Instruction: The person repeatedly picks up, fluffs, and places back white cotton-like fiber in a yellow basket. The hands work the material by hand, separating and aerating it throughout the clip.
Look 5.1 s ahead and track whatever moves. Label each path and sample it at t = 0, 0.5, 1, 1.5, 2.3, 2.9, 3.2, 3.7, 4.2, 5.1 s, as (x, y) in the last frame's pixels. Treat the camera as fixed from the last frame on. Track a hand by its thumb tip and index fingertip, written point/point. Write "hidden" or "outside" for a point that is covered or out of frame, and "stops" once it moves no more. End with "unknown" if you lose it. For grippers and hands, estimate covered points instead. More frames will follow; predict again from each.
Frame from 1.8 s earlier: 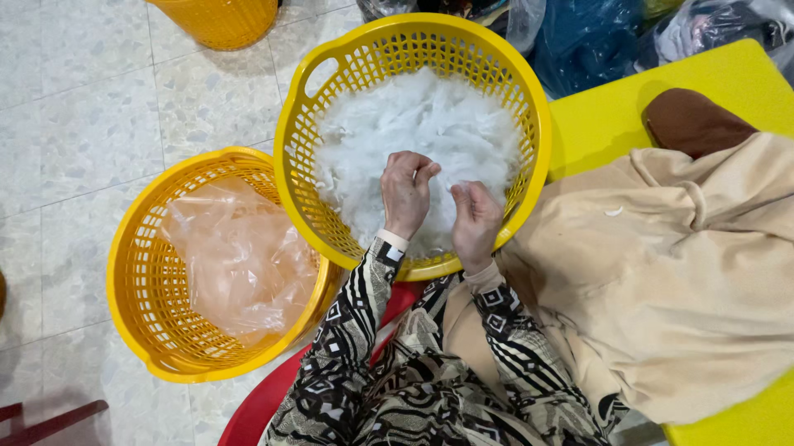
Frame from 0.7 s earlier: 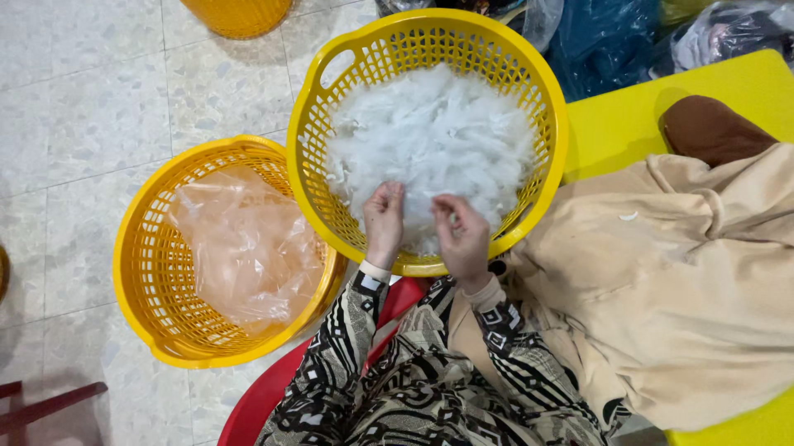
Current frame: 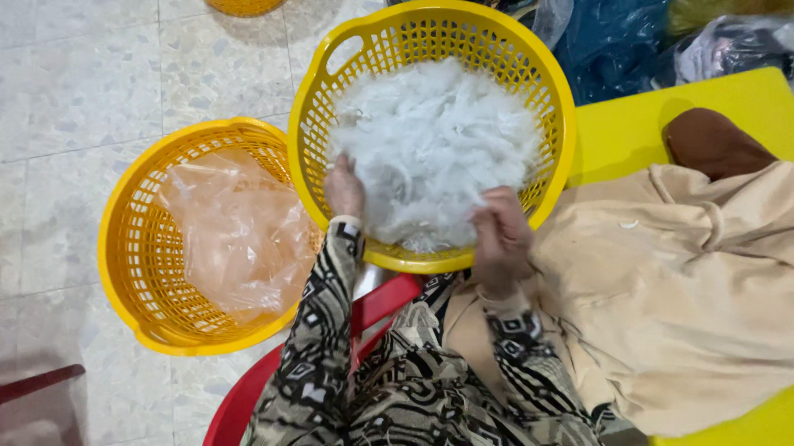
left hand: (352, 160)/(358, 163) (384, 190)/(388, 197) (415, 182)/(423, 179) (371, 168)/(346, 143) (410, 228)/(415, 223) (407, 202)/(404, 202) (359, 184)/(356, 190) (377, 200)/(377, 198) (395, 196)/(386, 189) (427, 205)/(427, 199)
right hand: (476, 210)/(476, 216) (467, 184)/(474, 162) (424, 224)/(426, 223) (474, 202)/(470, 199) (655, 158)/(662, 156) (440, 213)/(433, 209) (506, 254)/(505, 252) (456, 213)/(471, 164) (442, 237)/(457, 208) (441, 227)/(466, 196)

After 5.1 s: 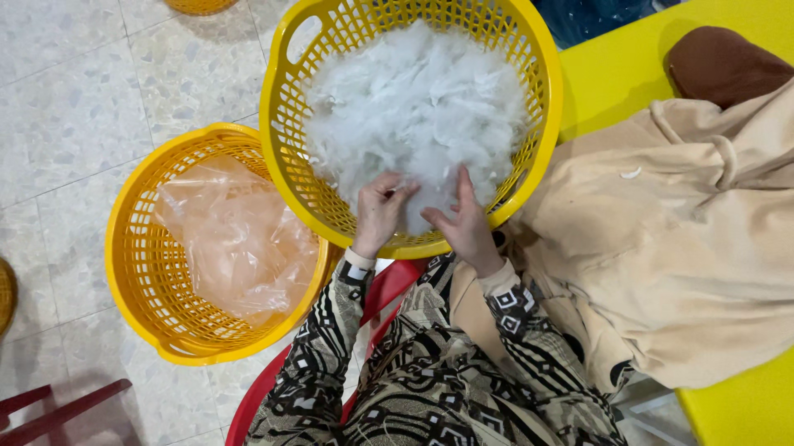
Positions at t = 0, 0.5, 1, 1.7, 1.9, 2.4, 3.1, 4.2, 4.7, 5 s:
white cotton-like fiber: (416, 118) (410, 136) (415, 122) (413, 128) (417, 132) (415, 129) (420, 134) (413, 123) stops
left hand: (412, 188)/(412, 182) (244, 160)/(254, 157) (436, 191)/(403, 142) (410, 170)/(415, 161) (362, 161)/(364, 157) (390, 178)/(393, 169) (398, 182)/(380, 162) (391, 218)/(394, 219) (410, 197)/(400, 166) (398, 173)/(398, 169)
right hand: (428, 210)/(450, 174) (469, 182)/(470, 172) (444, 178)/(455, 139) (436, 170)/(437, 166) (532, 150)/(527, 161) (421, 177)/(422, 152) (481, 162)/(485, 166) (453, 196)/(449, 165) (435, 187)/(430, 185) (426, 200)/(424, 191)

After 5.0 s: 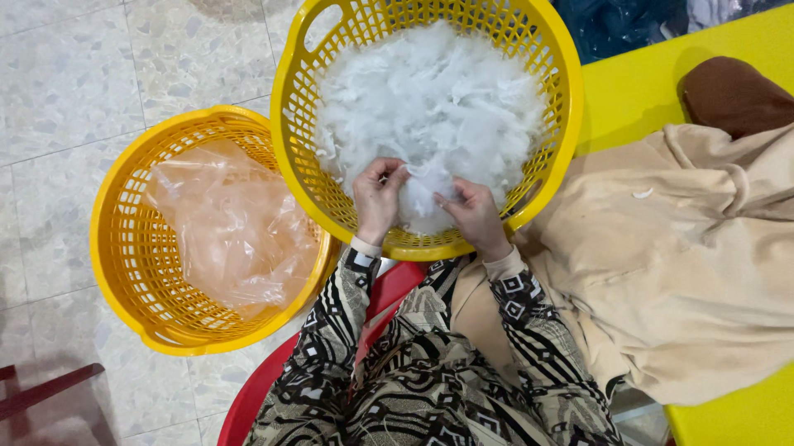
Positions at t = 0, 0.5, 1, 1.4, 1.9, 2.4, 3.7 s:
left hand: (408, 168)/(407, 165) (341, 140)/(335, 142) (430, 180)/(429, 154) (403, 161)/(408, 153) (388, 158)/(381, 163) (346, 149)/(337, 148) (410, 166)/(410, 101)
right hand: (435, 197)/(433, 189) (484, 203)/(483, 192) (472, 186)/(466, 171) (462, 203)/(459, 188) (431, 203)/(426, 184) (469, 189)/(471, 174) (442, 197)/(441, 154)

